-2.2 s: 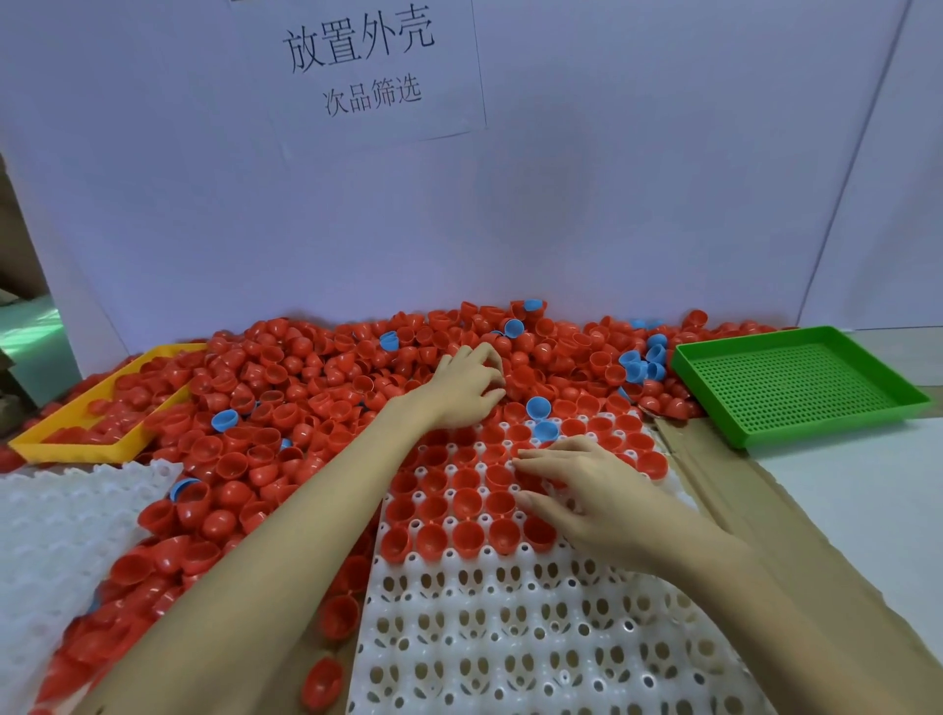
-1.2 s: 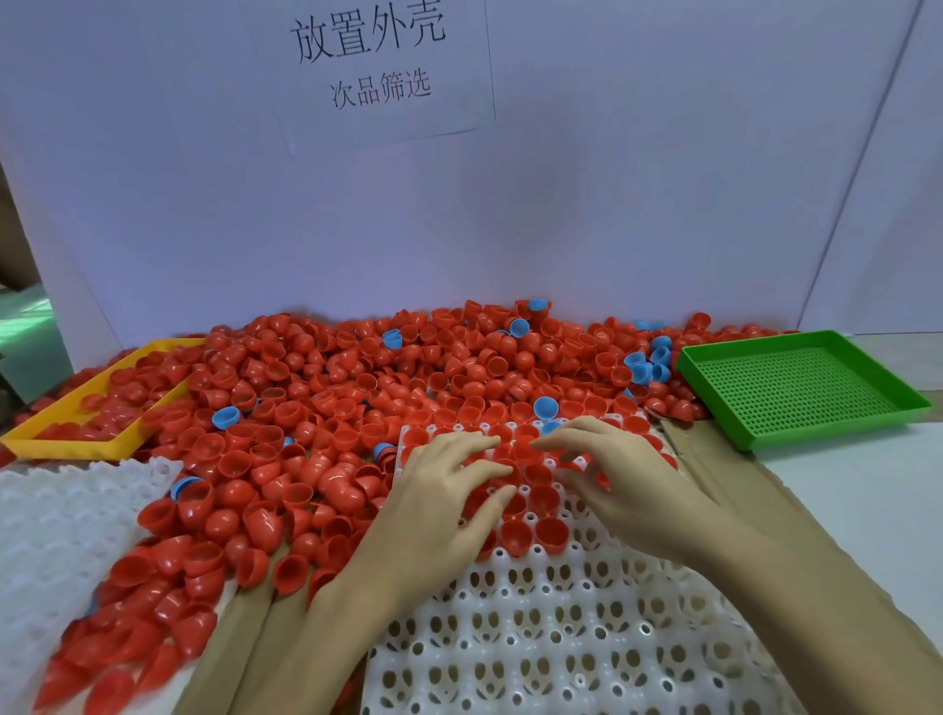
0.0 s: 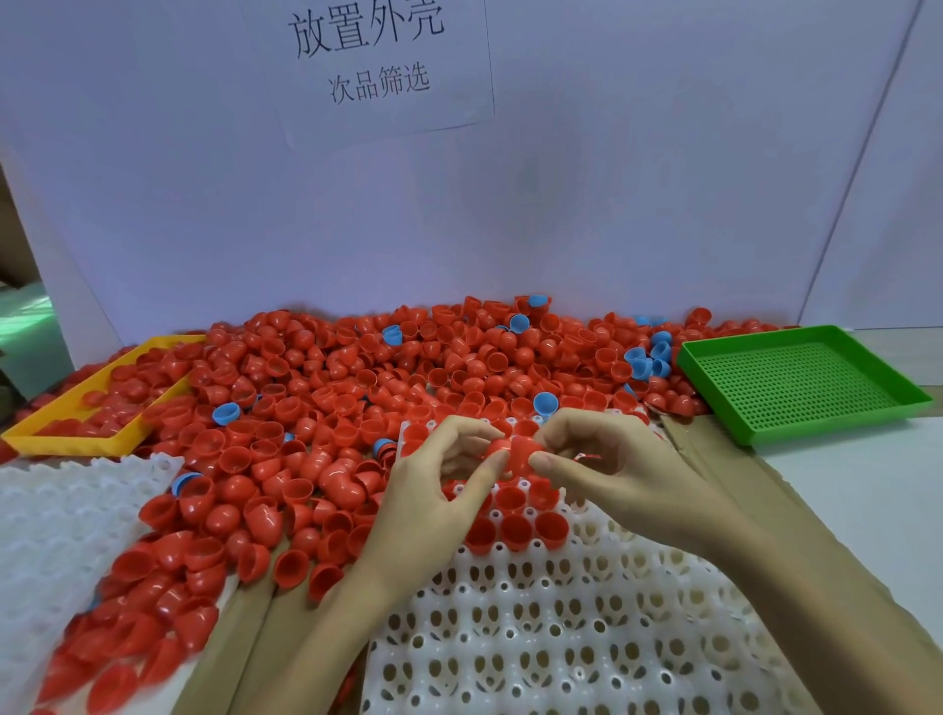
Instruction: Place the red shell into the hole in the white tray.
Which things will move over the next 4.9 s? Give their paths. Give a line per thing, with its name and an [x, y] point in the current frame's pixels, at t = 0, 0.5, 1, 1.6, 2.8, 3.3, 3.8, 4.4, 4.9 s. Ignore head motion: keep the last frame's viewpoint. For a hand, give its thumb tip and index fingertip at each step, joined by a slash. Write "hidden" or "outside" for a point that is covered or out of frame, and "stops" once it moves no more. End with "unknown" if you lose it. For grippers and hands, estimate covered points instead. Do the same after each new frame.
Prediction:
red plastic shell: [522, 454] [512, 437] [590, 510] [586, 525] stops
red plastic shell: hidden hidden hidden hidden [505, 336] [548, 388] [511, 474] [496, 449] [605, 476]
left hand: [506, 454]/[506, 437] [512, 454]/[543, 483] [496, 469]/[495, 482] [549, 535]/[562, 499] [540, 523]/[559, 500] [530, 499]/[546, 486] [538, 492]/[518, 455] [510, 470]/[497, 417] [497, 467]/[505, 453]
right hand: [531, 460]/[533, 466] [527, 466]/[516, 441] [593, 500]/[581, 498] [553, 474]/[577, 492] [507, 347]/[497, 336] [548, 351]/[542, 357] [535, 429]/[532, 443] [544, 445]/[515, 434] [598, 462]/[596, 462]

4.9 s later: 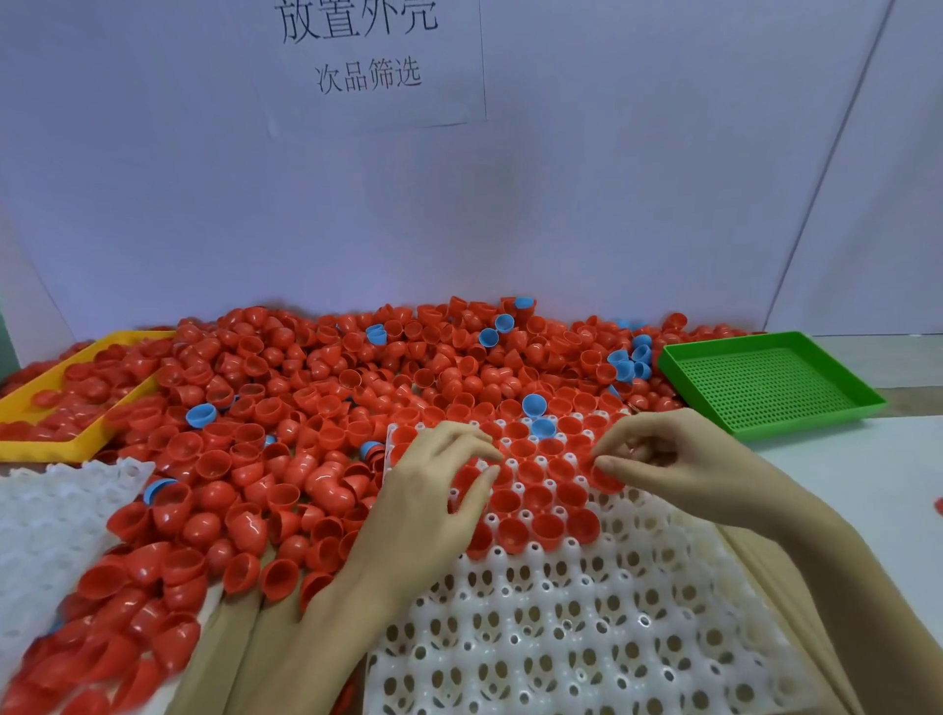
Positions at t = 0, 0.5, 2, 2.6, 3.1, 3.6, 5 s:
red plastic shell: [606, 476] [618, 521] stops
red plastic shell: hidden hidden [555, 425] [543, 424] [502, 418] [500, 329] [625, 457]
left hand: [497, 468]/[504, 454] [587, 565]/[591, 508] [536, 490]/[518, 442] [528, 462]/[532, 451] [491, 441]/[504, 443] [455, 419]/[483, 430] [484, 450]/[491, 445]
right hand: [596, 462]/[593, 462] [585, 447]/[588, 457] [562, 427]/[543, 409] [550, 408]/[528, 412] [506, 466]/[500, 401] [540, 373]/[524, 315] [626, 450]/[617, 442]

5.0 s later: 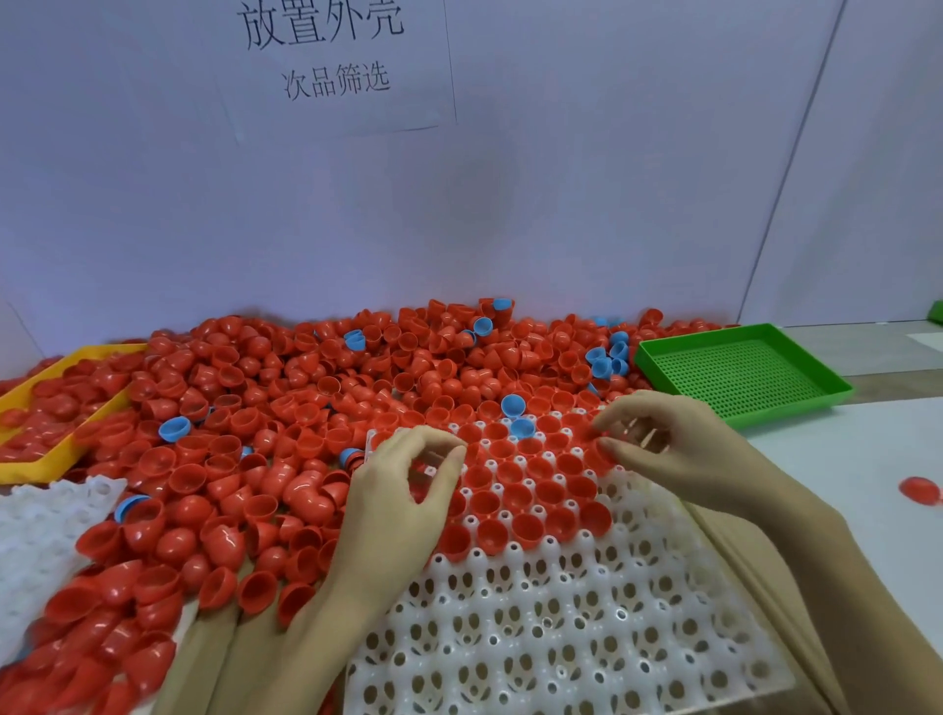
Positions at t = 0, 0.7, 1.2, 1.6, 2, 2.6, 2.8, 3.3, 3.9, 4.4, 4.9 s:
red plastic shell: [598, 454] [641, 508] [620, 504] stops
red plastic shell: hidden hidden hidden hidden [574, 361] [528, 447] [535, 453] [586, 430] [682, 467] [647, 496] [647, 496]
left hand: [459, 452]/[466, 447] [470, 484]/[465, 434] [469, 480]/[468, 428] [467, 472]/[475, 466] [470, 472]/[472, 473] [518, 500]/[512, 434] [513, 475]/[516, 459] [486, 452]/[498, 451] [468, 483]/[464, 461] [467, 485]/[466, 459] [465, 481]/[464, 452]
right hand: [601, 447]/[592, 439] [600, 489]/[611, 490] [612, 405]/[602, 381] [612, 388]/[569, 363] [578, 371]/[572, 347] [525, 460]/[513, 456] [542, 437]/[515, 424] [585, 430]/[587, 414] [636, 431]/[622, 438] [638, 416]/[623, 424] [621, 410]/[616, 382]

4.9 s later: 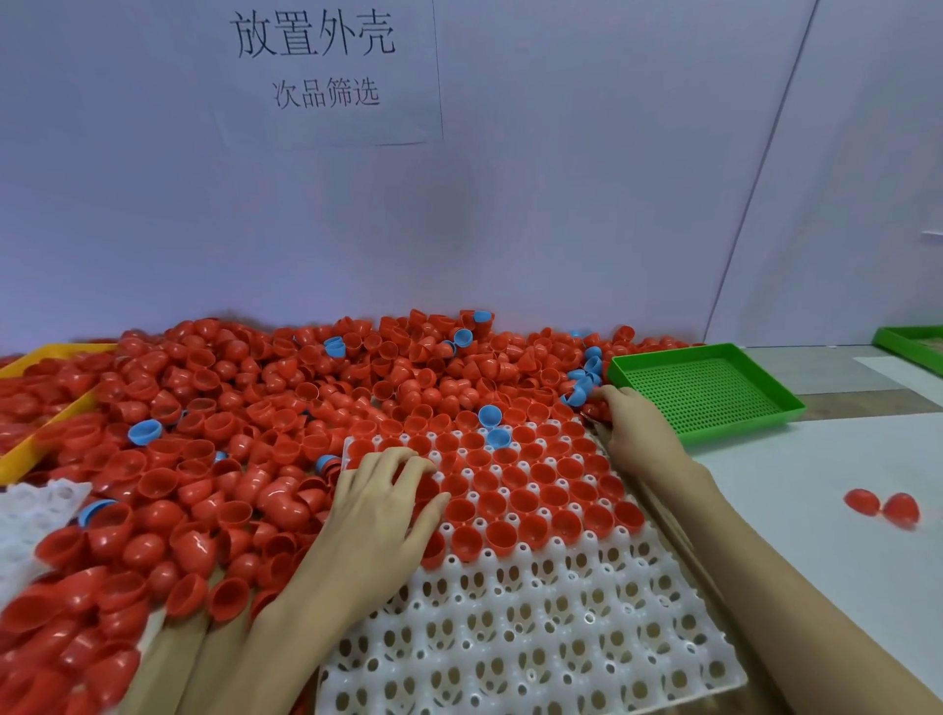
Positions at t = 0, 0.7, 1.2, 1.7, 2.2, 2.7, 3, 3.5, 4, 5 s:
white perforated tray: [514, 575] [514, 575] [514, 575] [507, 565] [497, 525] [497, 513] stops
red plastic shell: [597, 407] [561, 396] [524, 473] [448, 489] [369, 505] [366, 565] stops
red plastic shell: hidden hidden hidden hidden hidden hidden hidden hidden [510, 354] [403, 430]
left hand: [443, 488]/[442, 460] [442, 485]/[441, 453] [482, 484]/[482, 466] [435, 472]/[425, 481] [418, 511]/[400, 505] [403, 540]/[376, 544] [390, 498]/[360, 526] [364, 447]/[347, 486] [364, 452]/[343, 486] [392, 456]/[373, 407]
right hand: [594, 422]/[590, 395] [573, 404]/[572, 395] [526, 445]/[504, 458] [467, 563]/[438, 493] [467, 530]/[439, 476] [470, 514]/[446, 457] [466, 506]/[446, 451] [517, 387]/[486, 362] [517, 369]/[504, 361] [416, 435]/[415, 433]

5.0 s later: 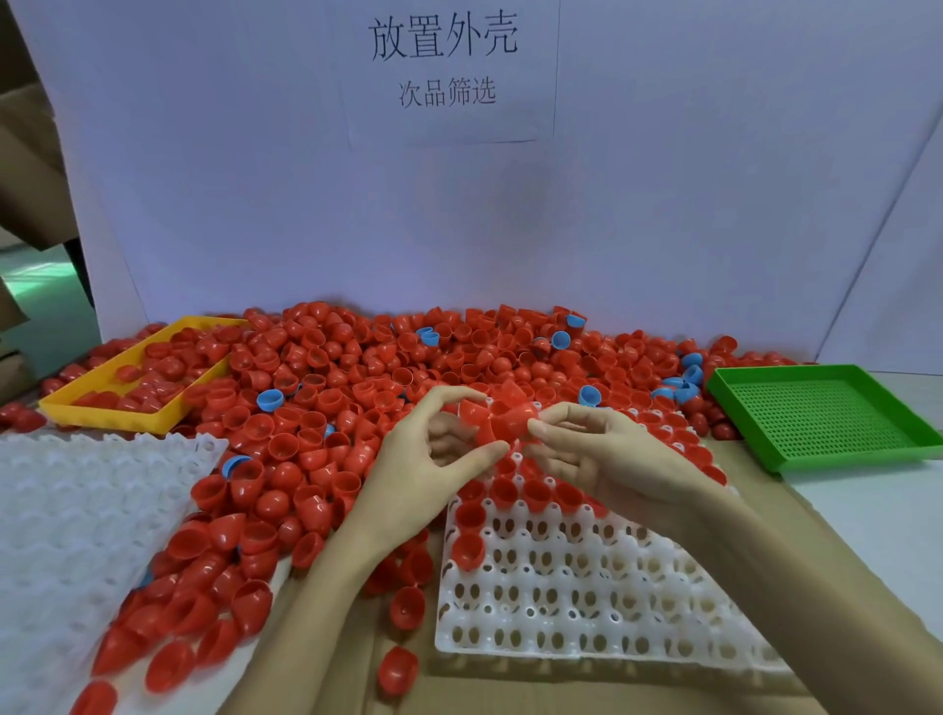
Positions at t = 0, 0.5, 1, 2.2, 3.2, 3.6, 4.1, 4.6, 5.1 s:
red plastic shell: [513, 422] [481, 438] [519, 449] [506, 554] stops
red plastic shell: hidden hidden hidden hidden [570, 354] [537, 383] [519, 398] [479, 436] [535, 454]
left hand: [505, 446]/[487, 396] [482, 443]/[474, 376] [510, 454]/[513, 422] [541, 523]/[507, 532] [485, 444]/[471, 491] [491, 436]/[478, 401] [495, 456]/[495, 410] [477, 450]/[475, 390] [518, 467]/[522, 435]
right hand: [530, 428]/[524, 426] [513, 423]/[499, 381] [528, 466]/[523, 434] [541, 474]/[520, 474] [566, 360]/[562, 355] [558, 367]/[540, 362] [537, 374]/[537, 364] [503, 452]/[475, 406] [546, 457]/[528, 438]

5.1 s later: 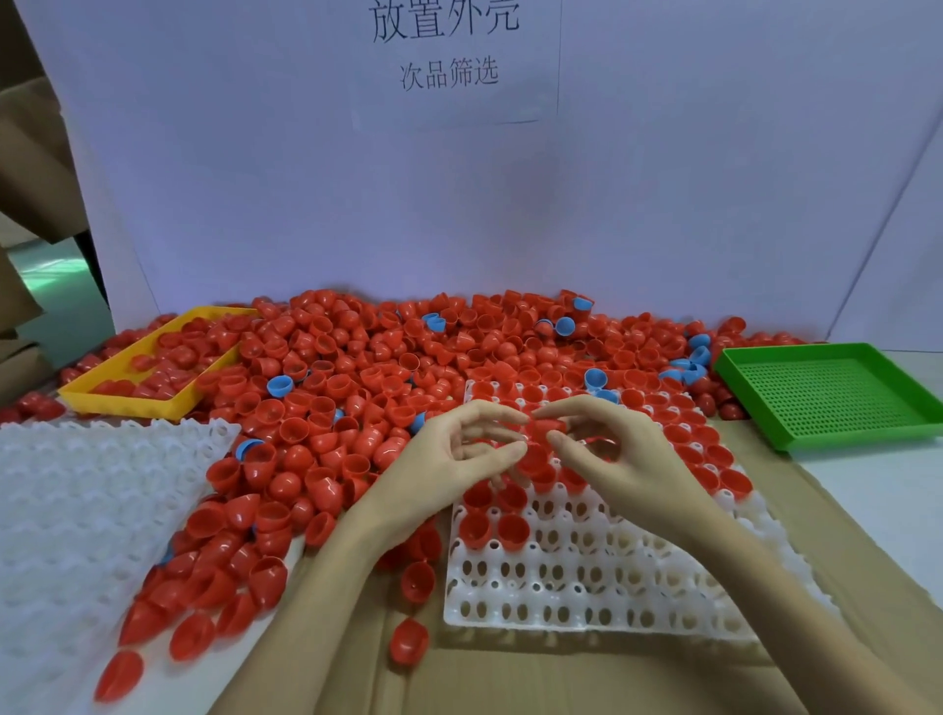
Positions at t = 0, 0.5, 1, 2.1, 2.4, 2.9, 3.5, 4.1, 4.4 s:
red plastic shell: [541, 433] [551, 480] [552, 529] stops
red plastic shell: hidden hidden hidden hidden [420, 474] [536, 447] [510, 446] [534, 432] [582, 468]
left hand: [524, 446]/[528, 415] [533, 462]/[532, 459] [479, 426]/[484, 432] [451, 532]/[434, 531] [462, 487]/[440, 493] [509, 444]/[503, 443] [541, 459]/[502, 423] [532, 451]/[530, 403] [505, 421]/[507, 401]
right hand: [552, 436]/[534, 418] [546, 464]/[549, 472] [532, 498]/[538, 491] [551, 466]/[550, 482] [549, 461]/[542, 472] [521, 473]/[515, 441] [551, 451]/[545, 443] [548, 460]/[532, 446] [582, 457]/[572, 453]

